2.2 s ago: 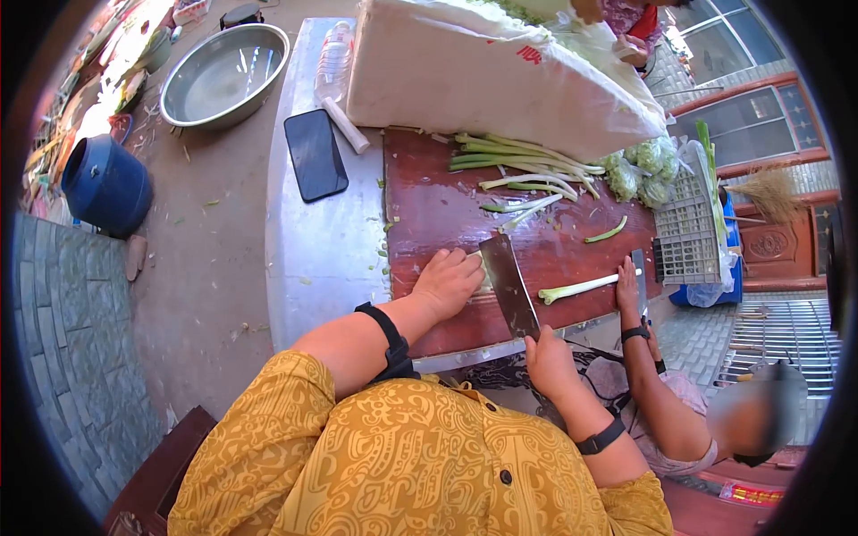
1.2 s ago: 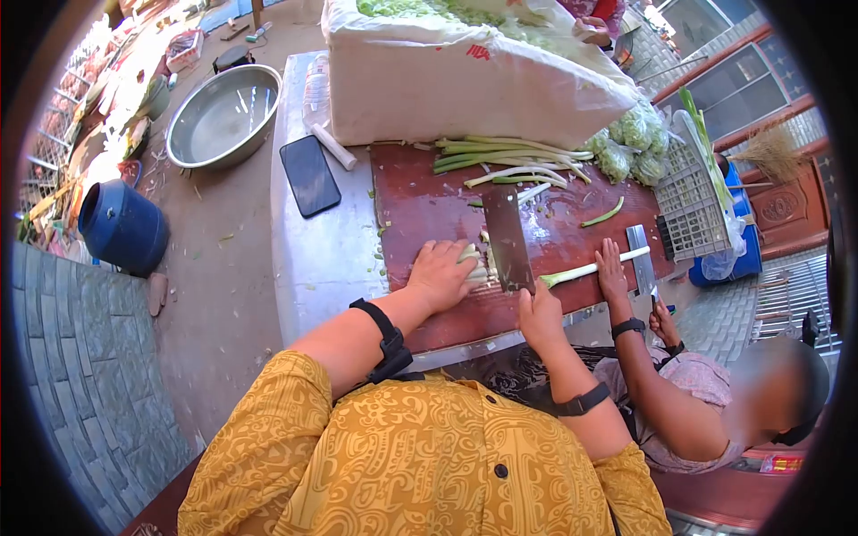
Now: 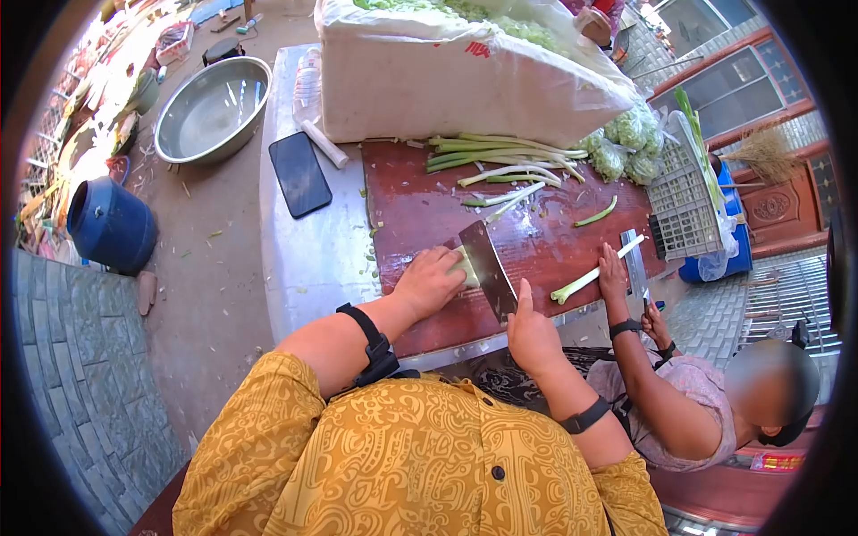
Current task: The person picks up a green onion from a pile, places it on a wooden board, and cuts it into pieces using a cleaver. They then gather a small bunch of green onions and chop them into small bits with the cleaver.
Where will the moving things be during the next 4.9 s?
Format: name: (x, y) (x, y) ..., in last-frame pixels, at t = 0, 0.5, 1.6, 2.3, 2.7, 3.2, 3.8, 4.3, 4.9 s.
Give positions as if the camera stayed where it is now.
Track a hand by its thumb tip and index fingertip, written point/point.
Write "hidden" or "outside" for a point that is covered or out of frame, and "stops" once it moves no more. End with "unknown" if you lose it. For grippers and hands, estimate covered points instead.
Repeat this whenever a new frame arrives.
steel cleaver: (489, 273) (483, 264) (470, 239) (485, 269) (495, 243) (483, 279) (474, 229) (493, 271) (500, 255)
right hand: (510, 319)/(533, 279) (505, 313)/(509, 267) (493, 292)/(494, 245) (502, 316)/(509, 270) (501, 289)/(520, 247) (509, 331)/(511, 282) (485, 278)/(500, 233) (508, 321)/(520, 274) (507, 304)/(525, 260)

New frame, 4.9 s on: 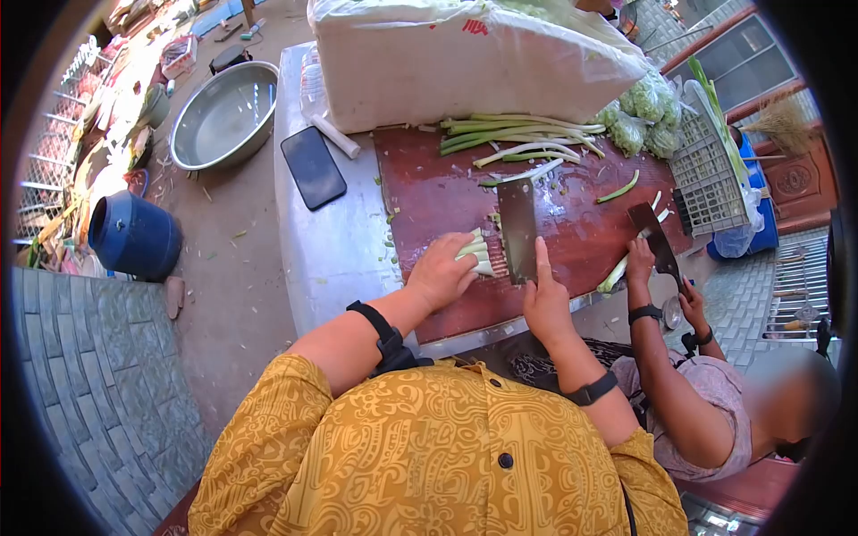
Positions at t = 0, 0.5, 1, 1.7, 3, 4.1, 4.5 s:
steel cleaver: (519, 234) (497, 262) (488, 208) (495, 249) (481, 253) (496, 257) (483, 255)
right hand: (529, 285)/(545, 238) (523, 318)/(525, 265) (500, 258)/(513, 208) (506, 303)/(517, 256) (512, 310)/(503, 254) (525, 306)/(522, 254) (518, 314)/(507, 255)

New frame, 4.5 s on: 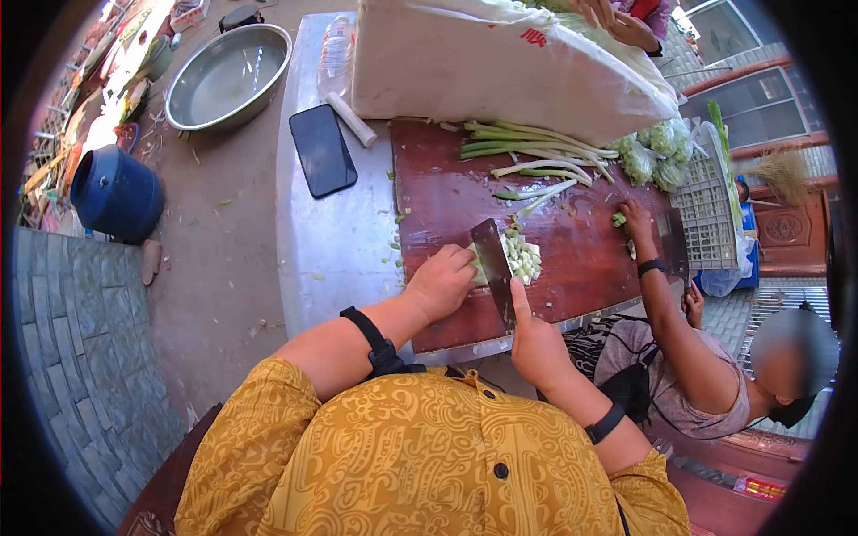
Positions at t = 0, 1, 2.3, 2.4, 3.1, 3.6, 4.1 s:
steel cleaver: (495, 273) (513, 261) (519, 229) (520, 237) (485, 276) (469, 225) (507, 253)
right hand: (521, 335)/(520, 277) (529, 314)/(544, 263) (526, 280)/(544, 235) (530, 291)/(547, 243) (513, 338)/(511, 281) (485, 280)/(495, 227) (521, 303)/(537, 253)

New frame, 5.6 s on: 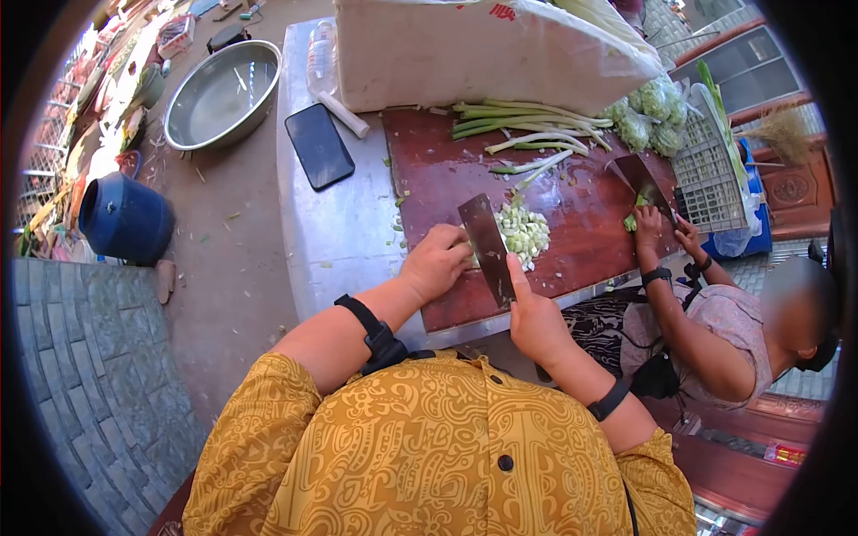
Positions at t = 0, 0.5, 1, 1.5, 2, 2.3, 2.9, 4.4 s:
steel cleaver: (488, 252) (471, 228) (503, 201) (483, 247) (475, 245) (459, 218) (477, 239) (504, 231)
left hand: (467, 266)/(469, 252) (466, 262)/(468, 250) (466, 264)/(471, 252) (462, 268)/(461, 253) (462, 264)/(464, 250) (461, 262)/(463, 250) (457, 240)/(455, 228) (445, 271)/(447, 248)
right hand: (518, 307)/(516, 254) (501, 289)/(496, 230) (518, 251)/(528, 202) (511, 301)/(511, 247) (506, 308)/(499, 248) (488, 282)/(483, 223) (506, 294)/(502, 238) (524, 285)/(533, 234)

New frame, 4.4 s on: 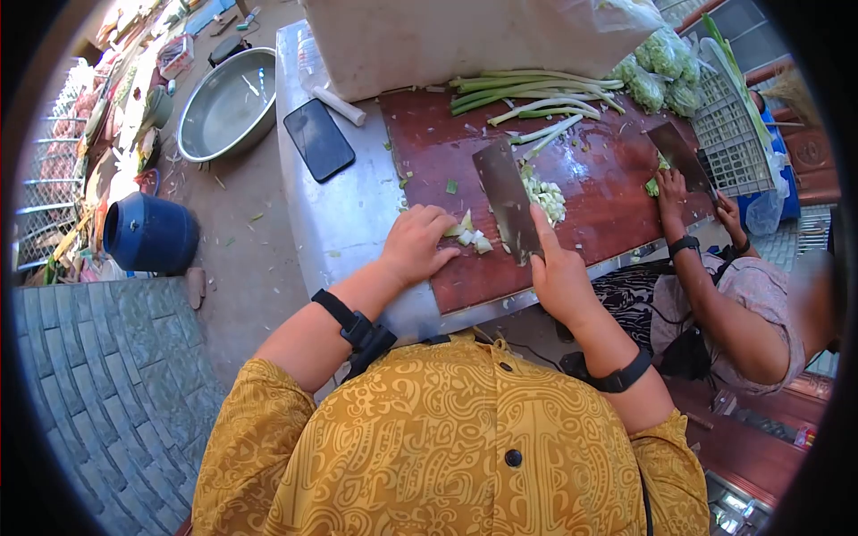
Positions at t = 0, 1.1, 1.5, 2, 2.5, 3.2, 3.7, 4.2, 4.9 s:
steel cleaver: (508, 204) (492, 231) (488, 229) (479, 197) (493, 195) (490, 195) (493, 197) (492, 204) (495, 231)
small bunch of green onion stalks: (465, 233) (476, 235) (475, 234) (474, 237) (479, 244) (482, 245) (488, 240) (486, 238) (481, 242)
left hand: (454, 251)/(453, 226) (476, 248)/(474, 240) (475, 249)/(474, 240) (476, 250)/(474, 243) (466, 236)/(470, 225) (477, 252)/(481, 237) (483, 254)/(489, 243) (482, 251)/(483, 242) (478, 252)/(474, 242)
right hand: (536, 259)/(539, 204) (525, 289)/(520, 233) (525, 293)/(514, 230) (504, 255)/(507, 199) (516, 244)/(520, 192) (514, 247)/(516, 194) (522, 251)/(519, 197) (519, 263)/(519, 211) (526, 288)/(523, 234)

